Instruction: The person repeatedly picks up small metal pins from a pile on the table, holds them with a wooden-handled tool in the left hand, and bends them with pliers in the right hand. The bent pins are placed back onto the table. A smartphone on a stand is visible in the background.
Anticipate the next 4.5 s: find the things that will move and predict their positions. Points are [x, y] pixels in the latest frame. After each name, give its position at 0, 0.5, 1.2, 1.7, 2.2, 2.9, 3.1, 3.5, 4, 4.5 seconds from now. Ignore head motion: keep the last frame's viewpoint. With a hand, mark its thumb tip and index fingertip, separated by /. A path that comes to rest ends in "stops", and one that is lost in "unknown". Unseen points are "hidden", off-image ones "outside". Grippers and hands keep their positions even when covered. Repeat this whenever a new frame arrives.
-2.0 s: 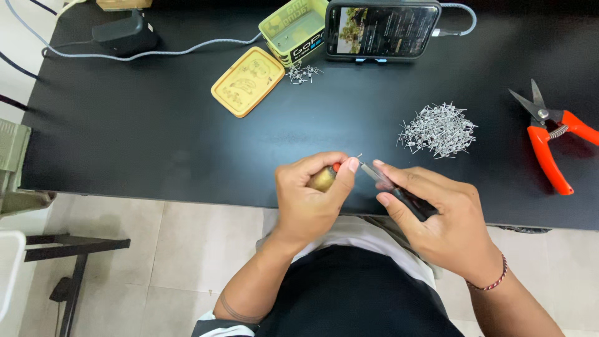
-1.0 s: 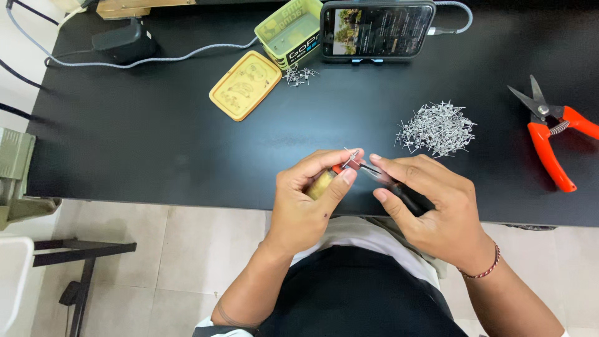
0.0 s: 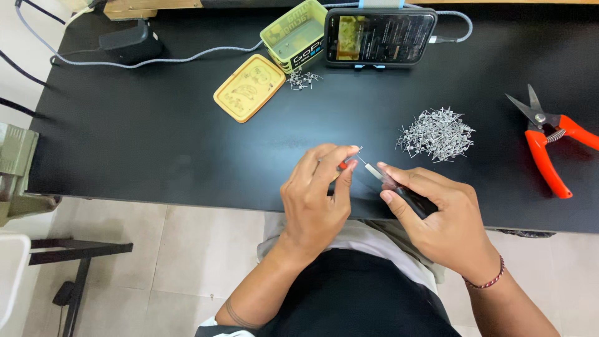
black-handled pliers: [399, 190] [403, 189] [402, 189] [402, 192] [418, 192] [433, 168] [440, 171] [436, 173] [437, 178] [441, 182]
wooden-handled tool with red collar: [337, 172] [339, 182] [331, 181] [330, 185] [328, 183] [317, 163] [318, 166] [347, 191] [356, 201] [357, 205]
small metal pin: [359, 154] [365, 158] [362, 164] [364, 167] [364, 165] hidden hidden hidden hidden hidden
small metal pin: hidden hidden hidden hidden hidden hidden [412, 167] [407, 165] [397, 178] [402, 181]
left hand: [350, 159]/[354, 150] [355, 164]/[358, 158] [355, 172]/[359, 162] [357, 171]/[363, 165] [354, 168]/[360, 166] [335, 155]/[317, 115] [337, 160]/[325, 127] [373, 188]/[378, 164] [383, 196]/[390, 175] [385, 200]/[393, 185]
right hand: [384, 194]/[380, 171] [388, 193]/[382, 167] [387, 194]/[382, 177] [388, 196]/[382, 174] [401, 196]/[395, 168] [426, 162]/[426, 165] [426, 168]/[427, 170] [416, 165]/[412, 164] [392, 183]/[404, 179] [397, 191]/[409, 181]

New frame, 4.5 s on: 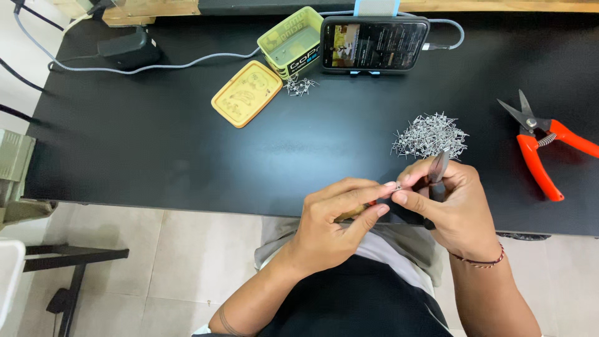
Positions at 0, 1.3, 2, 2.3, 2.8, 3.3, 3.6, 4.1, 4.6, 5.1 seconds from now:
black-handled pliers: [436, 187] [398, 200] [400, 202] [400, 199] [395, 194] [398, 195] [396, 194] [400, 196] [406, 196] [408, 198]
wooden-handled tool with red collar: [355, 210] [328, 193] [324, 191] [322, 187] [331, 189] [331, 187] [335, 184] [338, 179] [344, 185] [339, 189]
small metal pin: [398, 186] [361, 174] [360, 178] [354, 166] [358, 166] [359, 165] [361, 161] [361, 161] [367, 165] [369, 170]
left hand: [382, 205]/[389, 190] [354, 179]/[358, 174] [352, 180]/[356, 185] [345, 170]/[357, 164] [358, 183]/[360, 166] [356, 179]/[361, 166] [355, 172]/[359, 157] [354, 168]/[357, 157] [364, 177]/[363, 165] [367, 184]/[362, 167]
right hand: [394, 196]/[405, 186] [381, 201]/[380, 180] [384, 208]/[381, 180] [384, 201]/[381, 175] [376, 192]/[377, 171] [380, 197]/[378, 173] [379, 198]/[377, 172] [385, 202]/[383, 175] [390, 199]/[387, 176] [392, 202]/[390, 181]

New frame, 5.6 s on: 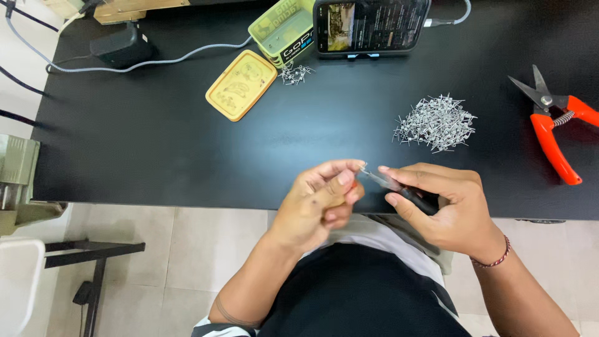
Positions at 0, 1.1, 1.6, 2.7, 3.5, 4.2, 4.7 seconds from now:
black-handled pliers: [402, 190] [407, 194] [432, 216] [427, 150] [435, 167] [391, 187] [386, 189]
wooden-handled tool with red collar: [339, 195] [331, 189] [331, 228] [299, 162] [340, 197] [308, 185] [311, 187]
small metal pin: [363, 168] [366, 170] [355, 247] [315, 59] stops
small metal pin: hidden hidden hidden hidden [385, 164] [340, 162] [342, 164]
left hand: [351, 176]/[360, 171] [358, 173]/[363, 171] [355, 250]/[343, 209] [319, 154]/[311, 131] [374, 189]/[377, 167] [333, 169]/[339, 162] [334, 172]/[340, 165]
right hand: [388, 195]/[386, 175] [392, 200]/[388, 176] [411, 219]/[409, 192] [420, 149]/[420, 144] [391, 165]/[395, 161] [373, 192]/[369, 167] [367, 192]/[363, 168]

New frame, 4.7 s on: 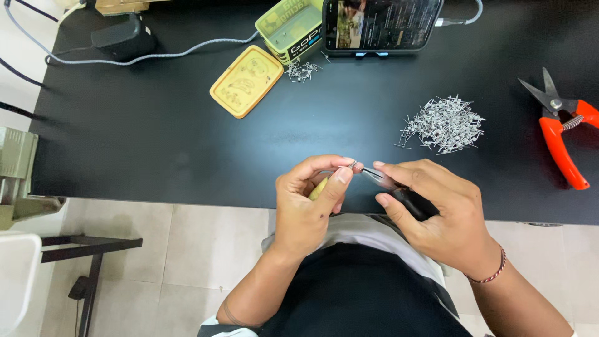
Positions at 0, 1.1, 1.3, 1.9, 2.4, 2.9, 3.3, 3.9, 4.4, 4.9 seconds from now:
black-handled pliers: [399, 191] [405, 191] [401, 189] [397, 185] [403, 186] [409, 186] [408, 188] [409, 191] [412, 188] [415, 192]
wooden-handled tool with red collar: [321, 187] [322, 185] [322, 182] [329, 179] [337, 171] [340, 181] [333, 179] [345, 198] [334, 183] [331, 181]
small metal pin: [354, 164] [355, 161] [351, 156] [358, 154] [361, 151] [367, 157] [365, 160] [367, 168] [369, 161] [363, 160]
left hand: [346, 172]/[352, 165] [346, 165]/[358, 160] [347, 169]/[356, 156] [352, 163]/[356, 150] [352, 160]/[355, 151] [362, 168]/[360, 158] [363, 175]/[362, 159] [352, 171]/[366, 173] [362, 166]/[367, 162] [358, 165]/[347, 156]
right hand: [378, 193]/[376, 168] [387, 195]/[385, 168] [384, 191]/[381, 166] [381, 191]/[380, 165] [387, 192]/[383, 166] [393, 192]/[388, 168] [393, 194]/[390, 173] [393, 197]/[386, 175] [399, 195]/[394, 170] [403, 197]/[401, 176]

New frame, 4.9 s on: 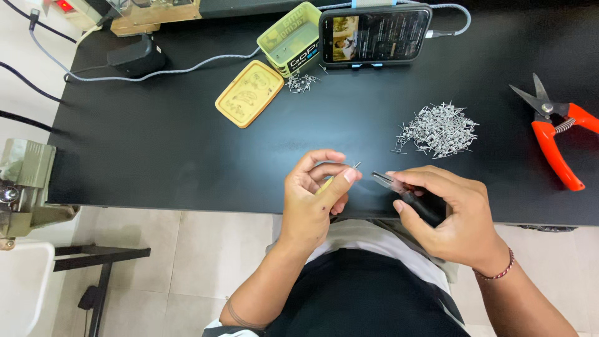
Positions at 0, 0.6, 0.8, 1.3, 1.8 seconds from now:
black-handled pliers: [406, 194] [400, 190] [400, 190] [412, 194] [428, 160]
wooden-handled tool with red collar: [327, 185] [329, 187] [324, 189] [320, 191] [299, 158]
left hand: [351, 170]/[342, 162] [353, 176]/[354, 172] [350, 174]/[360, 177] [346, 176]/[353, 174] [317, 143]/[288, 106]
right hand: [396, 199]/[392, 179] [386, 194]/[384, 175] [386, 196]/[385, 179] [397, 199]/[397, 178] [418, 162]/[423, 157]

